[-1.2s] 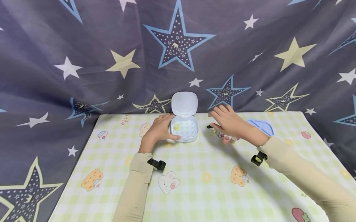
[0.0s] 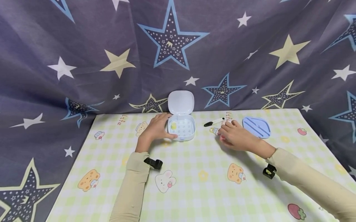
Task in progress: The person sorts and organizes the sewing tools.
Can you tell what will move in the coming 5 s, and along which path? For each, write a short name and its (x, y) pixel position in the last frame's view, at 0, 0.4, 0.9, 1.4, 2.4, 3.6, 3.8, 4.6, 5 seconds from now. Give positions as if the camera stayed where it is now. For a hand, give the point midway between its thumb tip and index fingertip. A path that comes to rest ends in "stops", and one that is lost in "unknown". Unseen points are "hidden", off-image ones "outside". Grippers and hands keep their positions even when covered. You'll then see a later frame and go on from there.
coral pink thread spool: (222, 138) (221, 138) (222, 138) (221, 138) (216, 132) (186, 112) (184, 113) (182, 120) (181, 121)
right hand: (216, 135) (216, 136) (215, 136) (215, 136) (210, 131) (181, 111) (179, 112) (177, 120) (175, 121)

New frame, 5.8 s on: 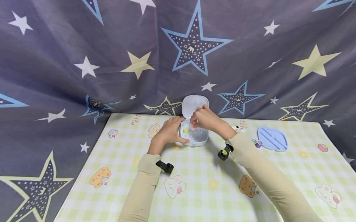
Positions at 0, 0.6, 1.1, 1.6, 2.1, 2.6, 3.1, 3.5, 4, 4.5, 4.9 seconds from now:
right hand: (189, 128) (189, 129) (188, 131) (187, 131) (187, 131) (188, 125) (219, 117) (238, 126) (238, 130) (239, 140) (242, 143)

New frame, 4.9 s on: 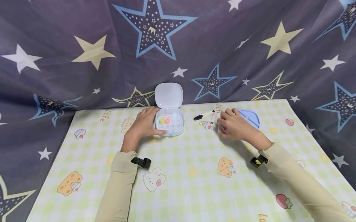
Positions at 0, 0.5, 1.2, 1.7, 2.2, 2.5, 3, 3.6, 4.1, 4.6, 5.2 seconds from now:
grey-beige thread spool: hidden (220, 128) (219, 128) (219, 128) (209, 123) (201, 114) (184, 105) (174, 102) (175, 104) (177, 106) (180, 112)
right hand: (218, 129) (216, 129) (213, 130) (213, 130) (204, 125) (196, 115) (179, 107) (174, 102) (173, 104) (175, 105) (178, 113)

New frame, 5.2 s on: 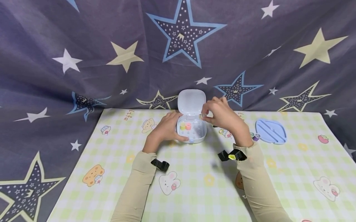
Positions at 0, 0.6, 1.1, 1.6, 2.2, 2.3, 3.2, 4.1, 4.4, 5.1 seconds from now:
grey-beige thread spool: (201, 117) (200, 124) (198, 124) (197, 124) (197, 126) stops
right hand: (199, 118) (196, 124) (194, 124) (193, 122) (192, 126) (192, 126) (191, 128) (198, 104) (219, 113) (241, 133)

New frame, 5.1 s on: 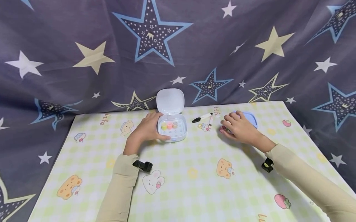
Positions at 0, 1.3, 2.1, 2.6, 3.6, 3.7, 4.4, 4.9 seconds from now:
magenta thread spool: (222, 129) (219, 130) (218, 132) (218, 132) (188, 112) (184, 110) (180, 113) (180, 119)
right hand: (217, 126) (213, 128) (214, 130) (213, 130) (186, 112) (182, 111) (176, 114) (176, 119)

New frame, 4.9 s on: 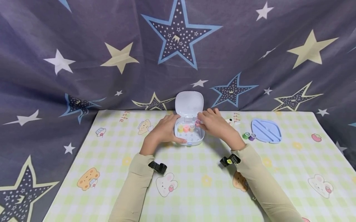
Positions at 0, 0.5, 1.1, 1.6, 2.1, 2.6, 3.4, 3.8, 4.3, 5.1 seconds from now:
right hand: (194, 123) (194, 124) (194, 126) (192, 126) (192, 126) (192, 126) (192, 126) (192, 126) (194, 122) (230, 116)

